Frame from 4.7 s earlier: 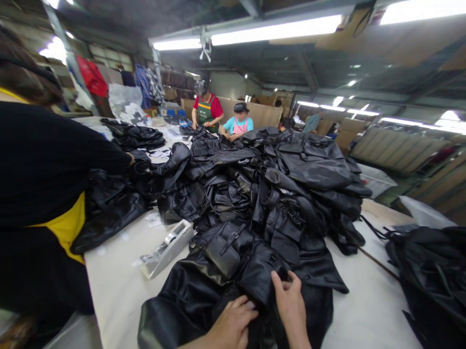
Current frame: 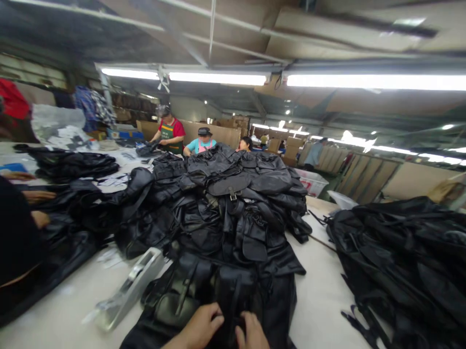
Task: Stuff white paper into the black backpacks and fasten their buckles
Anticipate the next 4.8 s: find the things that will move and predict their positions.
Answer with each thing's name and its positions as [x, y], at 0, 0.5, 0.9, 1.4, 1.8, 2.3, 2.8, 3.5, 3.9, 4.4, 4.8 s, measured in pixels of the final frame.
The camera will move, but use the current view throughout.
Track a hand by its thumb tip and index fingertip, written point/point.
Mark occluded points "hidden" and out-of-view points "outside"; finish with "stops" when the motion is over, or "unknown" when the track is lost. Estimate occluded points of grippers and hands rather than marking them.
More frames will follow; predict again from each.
black leather backpack with buckled pockets: [215, 315] [210, 340] [211, 341] [210, 340] [209, 340] [212, 333] stops
left hand: [223, 320]/[221, 324] [226, 304]/[227, 304] [233, 292]/[230, 302] [228, 304]/[225, 306] [226, 300]/[227, 291] [237, 281]/[237, 284] [225, 291]/[229, 288] [237, 294]/[232, 302] [234, 302]/[231, 305] stops
right hand: [237, 327]/[238, 311] [238, 313]/[237, 308] [234, 332]/[228, 341] [234, 309]/[231, 312] [233, 311]/[229, 326] [234, 294]/[240, 282] [238, 305]/[234, 304] [237, 340]/[230, 333] [237, 344]/[228, 337] [235, 347]/[227, 340] outside/[224, 344]

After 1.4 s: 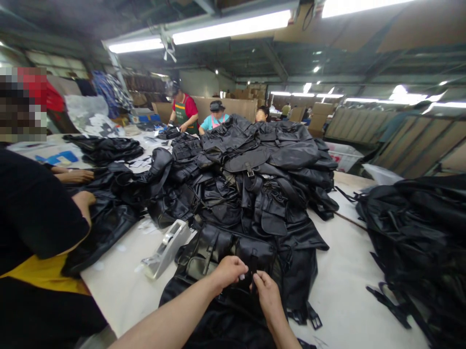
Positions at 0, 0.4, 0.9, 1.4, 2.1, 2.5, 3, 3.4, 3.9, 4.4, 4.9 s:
left hand: [248, 270]/[246, 272] [246, 267]/[247, 259] [257, 251]/[256, 253] [245, 259]/[249, 257] [257, 262]/[252, 269] [254, 268]/[251, 271] [253, 269]/[252, 270] [253, 269]/[250, 271] [252, 269]/[250, 270] [251, 267]/[251, 271] [249, 273]/[249, 273]
right hand: [254, 274]/[251, 276] [253, 277]/[250, 287] [254, 262]/[260, 252] [258, 272]/[253, 271] [258, 300]/[251, 293] [258, 302]/[249, 296] [256, 304]/[248, 298] [255, 306]/[246, 301] [256, 298]/[250, 292] [260, 252]/[260, 252] [261, 257]/[261, 255]

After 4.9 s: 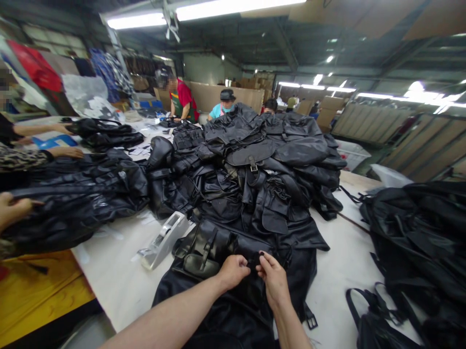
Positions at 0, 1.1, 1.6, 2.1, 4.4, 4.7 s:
black leather backpack with buckled pockets: [230, 291] [228, 291] [228, 291] [228, 291] hidden [208, 299]
right hand: [261, 257]/[260, 253] [251, 267]/[254, 268] [247, 268]/[247, 273] [247, 264]/[250, 267] unknown

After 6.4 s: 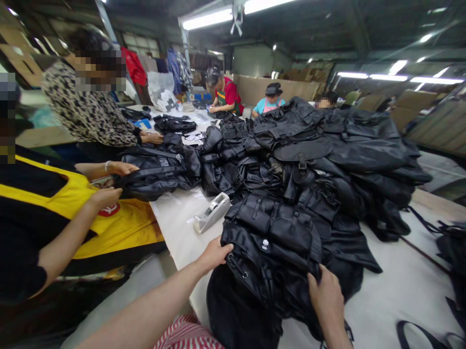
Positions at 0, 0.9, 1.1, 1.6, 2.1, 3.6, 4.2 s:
black leather backpack with buckled pockets: [269, 257] [263, 271] [263, 275] [261, 277] [245, 296] [255, 278] [254, 278]
left hand: [234, 246]/[233, 242] [230, 249]/[231, 247] [226, 257]/[228, 253] outside/[238, 329] outside [240, 293]/[253, 274] [234, 295]/[244, 294]
right hand: [312, 272]/[319, 267] outside/[246, 347] outside outside [234, 320]/[236, 300] [256, 288]/[255, 276] [254, 283]/[254, 273]

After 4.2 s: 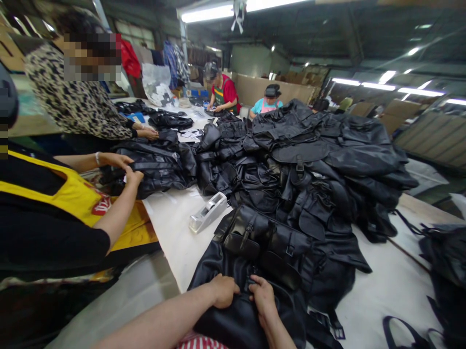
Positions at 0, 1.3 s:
left hand: [230, 299]/[240, 298] [237, 281]/[235, 276]
right hand: [251, 286]/[251, 276] [257, 269]/[258, 270]

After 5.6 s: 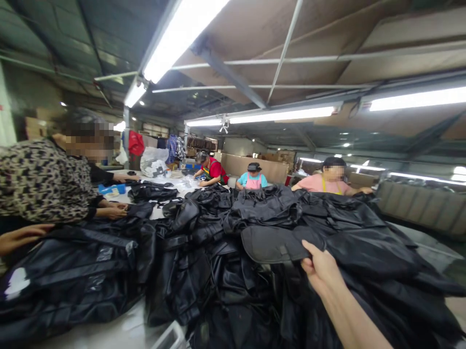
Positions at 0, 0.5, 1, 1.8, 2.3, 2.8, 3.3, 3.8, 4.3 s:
black leather backpack with rounded flap: [342, 247] outside outside outside outside outside outside outside outside

